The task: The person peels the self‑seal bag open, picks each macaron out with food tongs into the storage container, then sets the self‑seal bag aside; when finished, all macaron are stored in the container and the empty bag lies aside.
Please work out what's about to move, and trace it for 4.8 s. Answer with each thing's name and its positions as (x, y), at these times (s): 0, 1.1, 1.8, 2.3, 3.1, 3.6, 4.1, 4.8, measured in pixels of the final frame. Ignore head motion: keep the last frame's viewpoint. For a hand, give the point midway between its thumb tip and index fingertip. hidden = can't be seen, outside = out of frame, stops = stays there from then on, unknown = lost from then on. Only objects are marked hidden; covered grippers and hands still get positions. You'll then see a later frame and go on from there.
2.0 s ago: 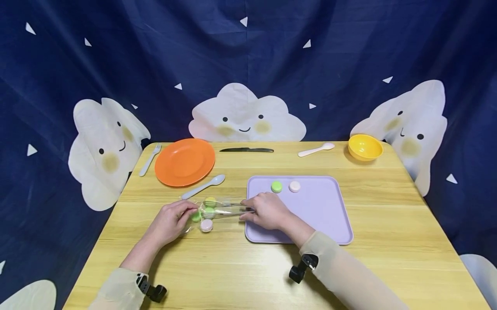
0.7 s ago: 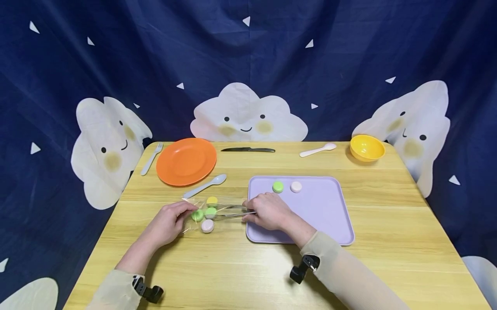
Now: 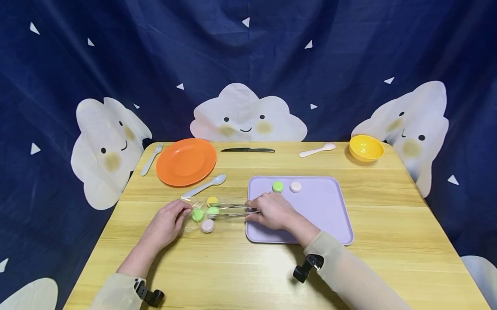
metal food tongs: (235, 211) (306, 191) (339, 192) (310, 195) (250, 208) (235, 212) (230, 220) (252, 206)
green macaron: (213, 212) (279, 187) (314, 186) stops
pale pink macaron: (207, 226) (207, 226) (207, 226) (207, 226) (207, 226) (207, 226) (210, 222) (229, 207)
right hand: (247, 218) (314, 201) (349, 197) (319, 201) (260, 214) (244, 219) (241, 223) (261, 212)

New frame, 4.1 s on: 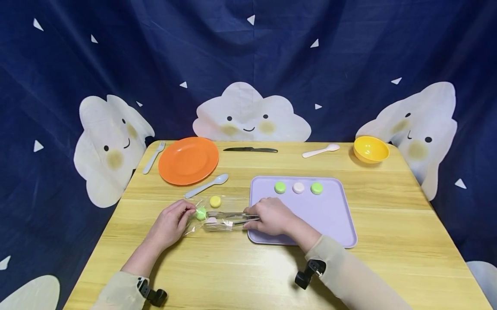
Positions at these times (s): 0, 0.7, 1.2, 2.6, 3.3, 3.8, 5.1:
metal food tongs: (232, 220) (254, 207) (290, 201) (244, 210) (237, 204) (240, 204) (324, 201)
pale pink macaron: (212, 222) (232, 207) (265, 200) hidden hidden hidden (280, 203)
yellow macaron: (215, 201) (215, 201) (215, 201) (215, 201) (215, 201) (219, 201) (296, 195)
right hand: (243, 224) (264, 212) (298, 209) (256, 216) (243, 208) (249, 208) (332, 212)

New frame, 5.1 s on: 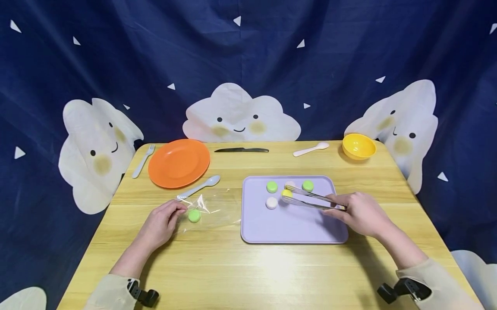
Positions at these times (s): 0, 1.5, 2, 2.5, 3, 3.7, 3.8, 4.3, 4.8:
metal food tongs: (315, 199) (256, 203) (239, 204) (222, 208) (213, 212) (215, 212) (217, 212) (250, 206) (289, 200)
green macaron: (194, 215) (194, 215) (194, 215) (194, 215) (192, 214) (194, 215) (197, 214) (227, 208) (264, 199)
right hand: (323, 209) (269, 209) (249, 210) (232, 212) (225, 215) (229, 219) (231, 217) (260, 212) (298, 208)

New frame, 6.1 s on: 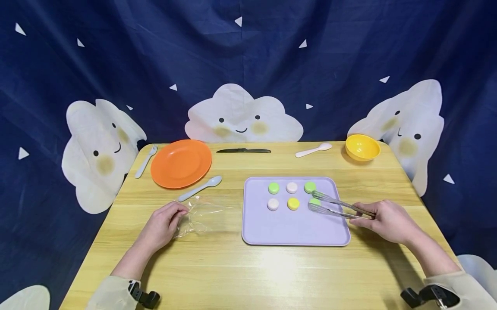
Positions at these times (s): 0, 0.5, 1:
metal food tongs: (342, 208) (353, 192) (368, 191)
left hand: (184, 214) (187, 214) (192, 220)
right hand: (351, 215) (360, 205) (375, 205)

